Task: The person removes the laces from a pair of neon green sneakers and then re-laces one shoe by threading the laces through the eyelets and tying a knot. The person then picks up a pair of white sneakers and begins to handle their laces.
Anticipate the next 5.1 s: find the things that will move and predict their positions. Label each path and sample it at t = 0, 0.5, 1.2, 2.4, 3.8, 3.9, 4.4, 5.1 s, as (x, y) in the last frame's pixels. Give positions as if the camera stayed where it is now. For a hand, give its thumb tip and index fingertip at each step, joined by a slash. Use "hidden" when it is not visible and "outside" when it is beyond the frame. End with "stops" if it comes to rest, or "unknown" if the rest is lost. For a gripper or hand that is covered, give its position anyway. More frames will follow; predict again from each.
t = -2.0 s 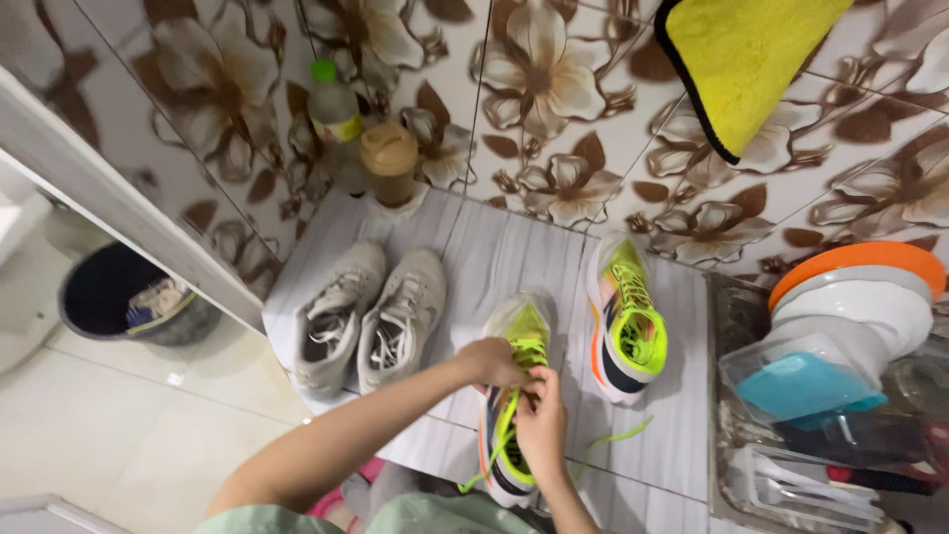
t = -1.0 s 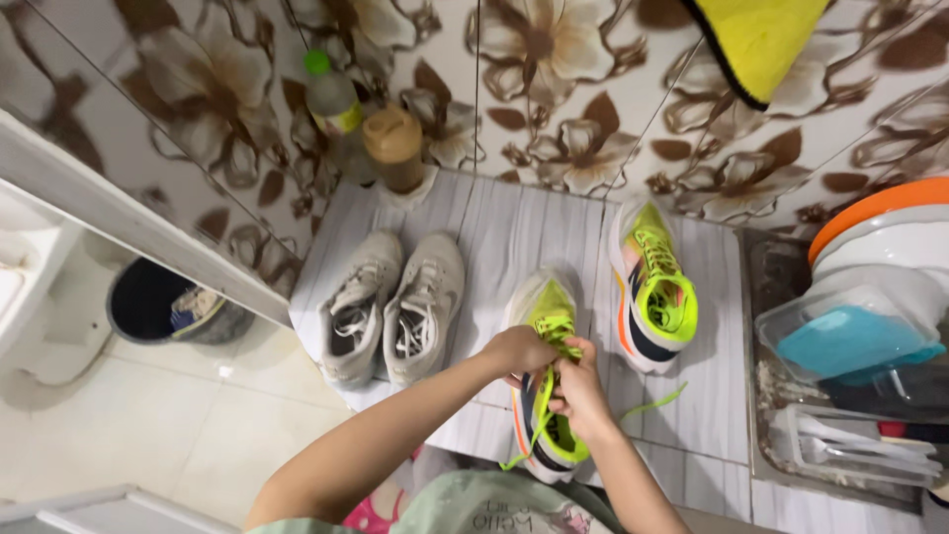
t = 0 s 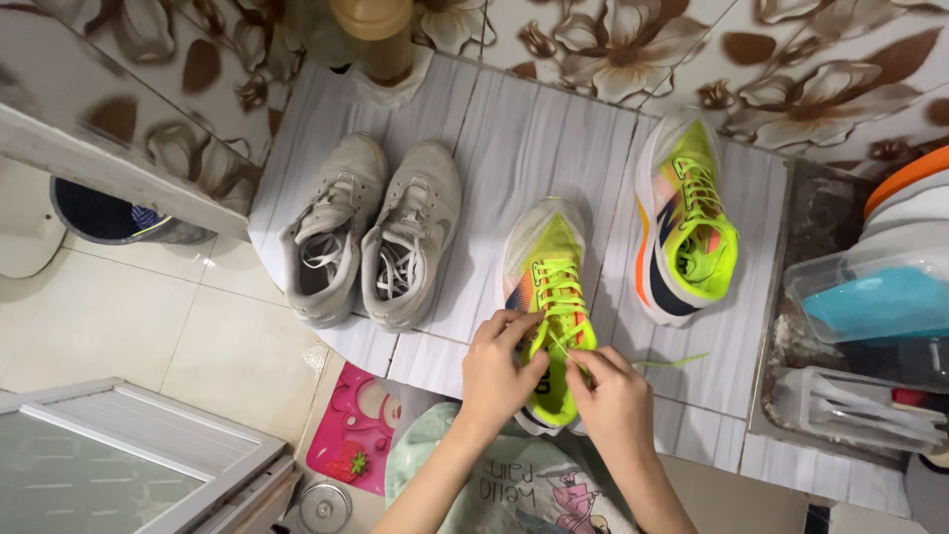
neon green sneaker: (547, 311) (555, 306) (543, 295) (549, 291) (561, 294) (561, 294) (548, 289) (515, 296)
neon green shoelace: (560, 314) (570, 323) (550, 330) (558, 303) (558, 343) (557, 349) (527, 340) (512, 337)
left hand: (540, 353)/(539, 317) (539, 343)/(542, 314) (506, 335)/(503, 320) (519, 356)/(538, 327) (568, 333)/(557, 355) (563, 333)/(555, 357) (525, 323)/(513, 354) (469, 324)/(473, 341)
right hand: (573, 366)/(574, 352) (662, 365)/(662, 343) (643, 342)/(647, 336) (580, 356)/(577, 336) (648, 374)/(657, 363) (665, 376)/(676, 366) (575, 385)/(576, 356) (673, 373)/(673, 361)

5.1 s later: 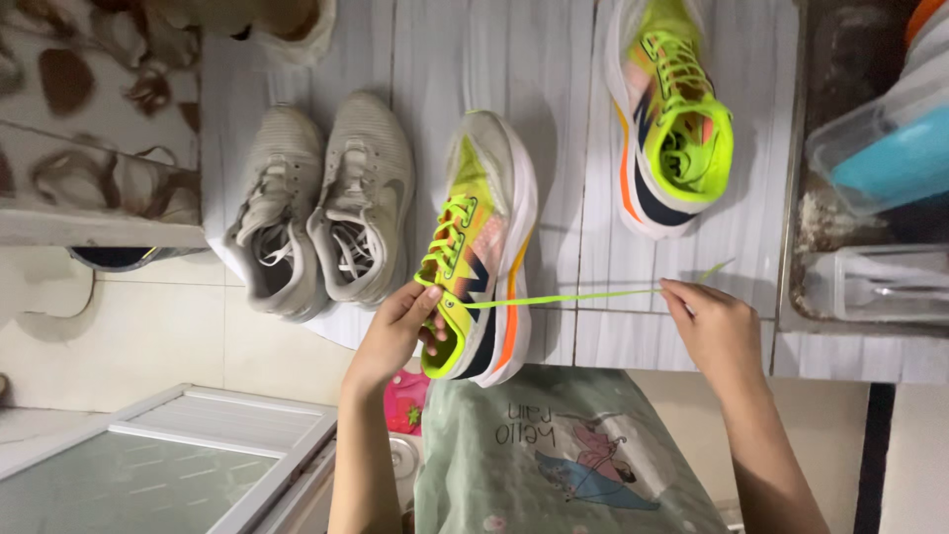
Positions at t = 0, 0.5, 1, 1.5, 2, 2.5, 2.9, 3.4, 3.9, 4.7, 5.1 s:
neon green sneaker: (477, 249) (469, 263) (475, 273) (470, 273) (471, 276) (468, 273) (468, 274) (475, 275) (483, 268) (473, 284) (489, 276)
neon green shoelace: (489, 289) (499, 289) (466, 292) (468, 305) (477, 311) (488, 313) (497, 336) (485, 315) (468, 291) (461, 310) (493, 275)
left hand: (433, 291)/(443, 307) (436, 294)/(443, 304) (449, 297)/(453, 310) (451, 296)/(457, 308) (446, 296)/(453, 306) (439, 296)/(448, 303) (439, 290)/(446, 301) (455, 296)/(465, 296) (463, 305)/(471, 285) (470, 308)/(476, 289) (484, 307)/(485, 290)
right hand: (668, 296)/(666, 283) (704, 286)/(700, 259) (525, 344)/(520, 314) (530, 311)/(530, 313) (621, 315)/(627, 316) (658, 369)/(631, 346) (703, 456)/(694, 454) (582, 364)/(563, 295) (464, 304)/(448, 273) (459, 310)/(413, 273) (478, 300)/(463, 238)

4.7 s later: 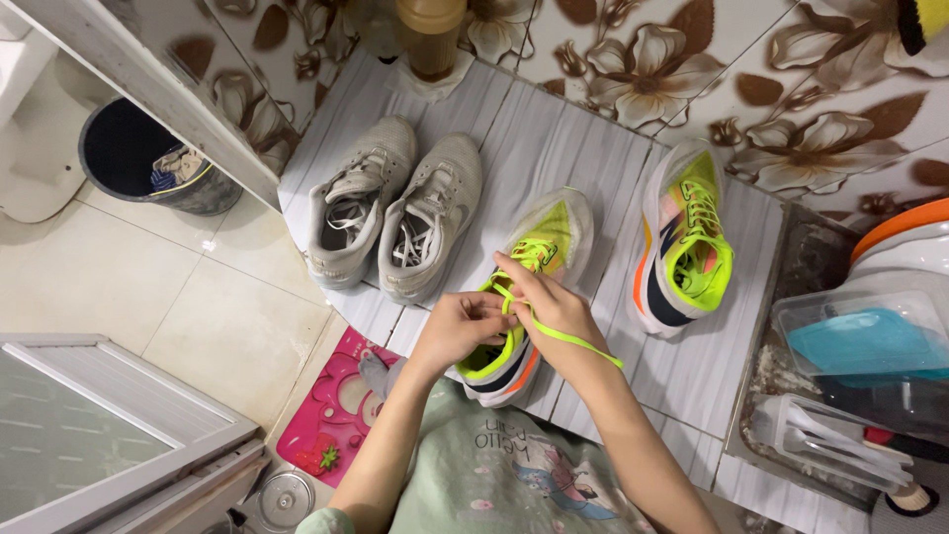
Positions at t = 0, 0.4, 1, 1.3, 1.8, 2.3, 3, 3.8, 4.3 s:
neon green sneaker: (525, 294) (535, 296) (549, 301) (546, 301) (541, 303) (548, 296) (540, 300) (541, 298) (547, 293)
neon green shoelace: (522, 300) (538, 296) (554, 309) (551, 314) (543, 321) (561, 303) (547, 316) (549, 305) (556, 293)
left hand: (506, 319)/(512, 310) (517, 324)/(519, 312) (528, 344)/(521, 343) (508, 346)/(503, 346) (442, 371)/(441, 367) (559, 335)/(553, 327) (480, 362)/(474, 354) (513, 360)/(507, 361) (542, 324)/(531, 297)
right hand: (516, 304)/(502, 255) (525, 307)/(533, 254) (540, 355)/(558, 347) (542, 350)/(559, 344) (553, 347)/(570, 336) (557, 351)/(567, 348) (556, 347)/(565, 350) (559, 347)/(568, 350) (555, 342)/(573, 326)

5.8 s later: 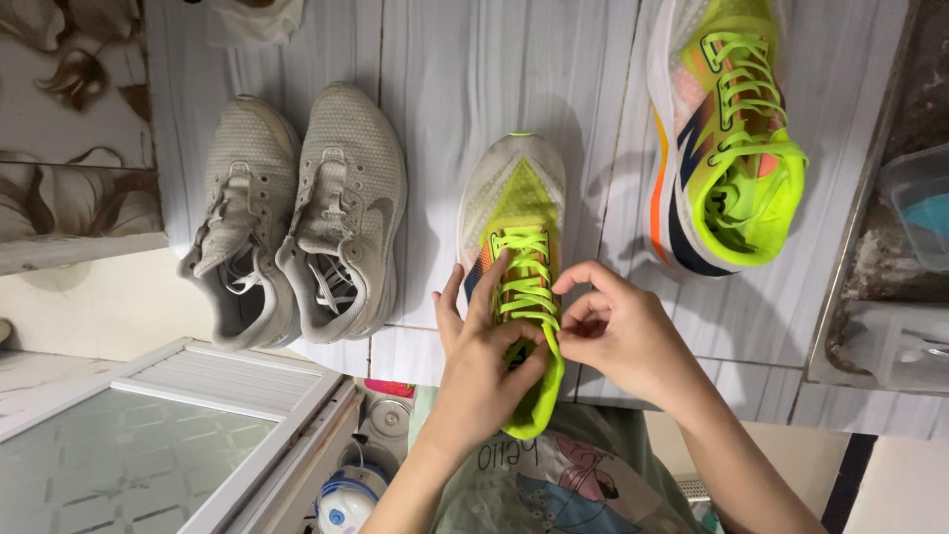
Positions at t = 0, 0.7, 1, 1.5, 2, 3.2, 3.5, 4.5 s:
neon green sneaker: (515, 282) (510, 279) (510, 277) (508, 281) (512, 284) (505, 282) (507, 285) (529, 297)
neon green shoelace: (525, 285) (523, 283) (525, 281) (518, 281) (525, 299) (513, 298) (518, 305) (539, 310)
left hand: (542, 358)/(537, 345) (543, 353)/(540, 343) (545, 348)/(540, 337) (542, 366)/(534, 357) (519, 360)/(517, 353) (545, 321)/(550, 311) (549, 320)/(557, 313) (525, 363)/(507, 338)
right hand: (562, 344)/(563, 300) (563, 338)/(562, 295) (563, 339)/(558, 289) (576, 306)/(587, 293) (557, 347)/(571, 328) (569, 335)/(583, 328) (571, 344)/(567, 332) (577, 408)/(581, 391)

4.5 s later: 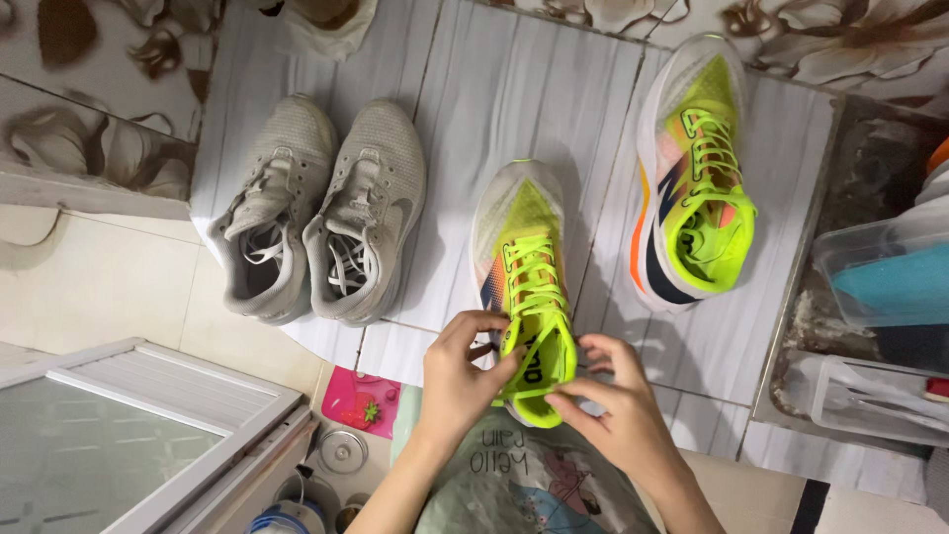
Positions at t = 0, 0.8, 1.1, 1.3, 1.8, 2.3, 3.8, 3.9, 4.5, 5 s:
neon green sneaker: (526, 291) (522, 300) (514, 312) (514, 312) (525, 302) (534, 295) (542, 293) (542, 295) (533, 295) (544, 287)
neon green shoelace: (534, 304) (536, 308) (522, 326) (513, 328) (527, 322) (547, 312) (549, 296) (549, 300) (540, 313) (532, 309)
left hand: (516, 349)/(503, 324) (518, 375)/(524, 367) (454, 346)/(465, 364) (400, 342)/(393, 367) (514, 347)/(515, 321) (518, 364)/(508, 360) (537, 342)/(527, 314) (534, 351)/(523, 324) (505, 359)/(503, 350) (409, 393)/(418, 383)
right hand: (556, 398)/(562, 381) (558, 366)/(544, 337) (532, 370)/(524, 337) (605, 336)/(605, 302) (586, 359)/(583, 340) (581, 353)/(596, 336) (580, 370)/(593, 353) (582, 370)/(595, 354) (558, 382)/(559, 382) (455, 373)/(445, 371)

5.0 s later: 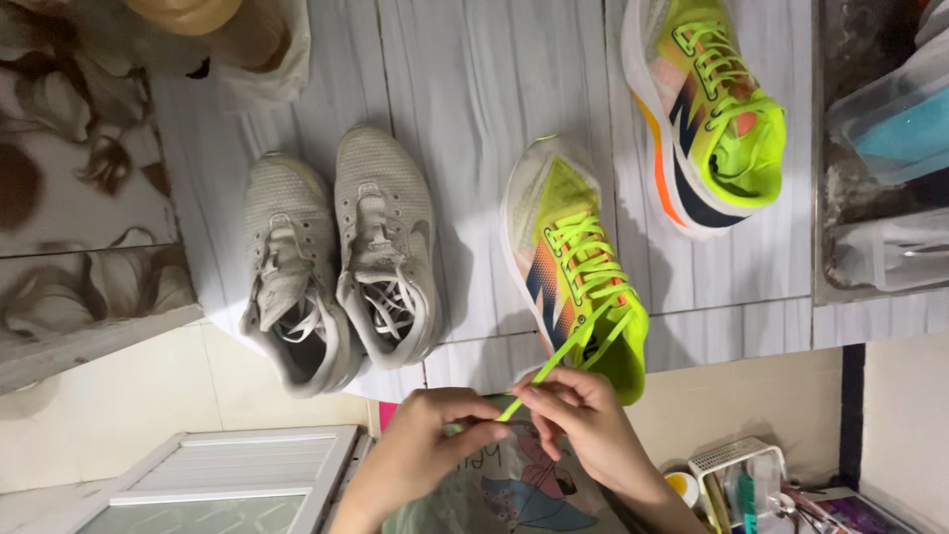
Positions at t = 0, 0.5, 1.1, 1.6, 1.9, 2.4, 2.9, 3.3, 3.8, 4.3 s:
neon green sneaker: (575, 270) (575, 270) (575, 270) (577, 279) (570, 287) (574, 281) (575, 280) (574, 285) stops
neon green shoelace: (584, 304) (576, 326) (574, 328) (579, 325) (584, 323) (588, 316) (584, 309) (598, 305) (596, 322) (598, 316)
left hand: (500, 435)/(502, 420) (425, 444)/(431, 426) (562, 364)/(522, 368) (446, 376)/(465, 321) (570, 368)/(573, 347) (562, 349)/(573, 339) (573, 344)/(574, 334) (590, 380)/(575, 360) (582, 373)/(568, 372) (577, 366)/(561, 372)
right hand: (530, 394)/(517, 393) (452, 438)/(441, 423) (585, 378)/(585, 358) (610, 348)/(622, 324) (594, 346)/(612, 323) (601, 343)/(614, 315) (602, 335)/(616, 309) (605, 345)/(612, 319) (641, 373)/(641, 346) (750, 370)/(746, 344)

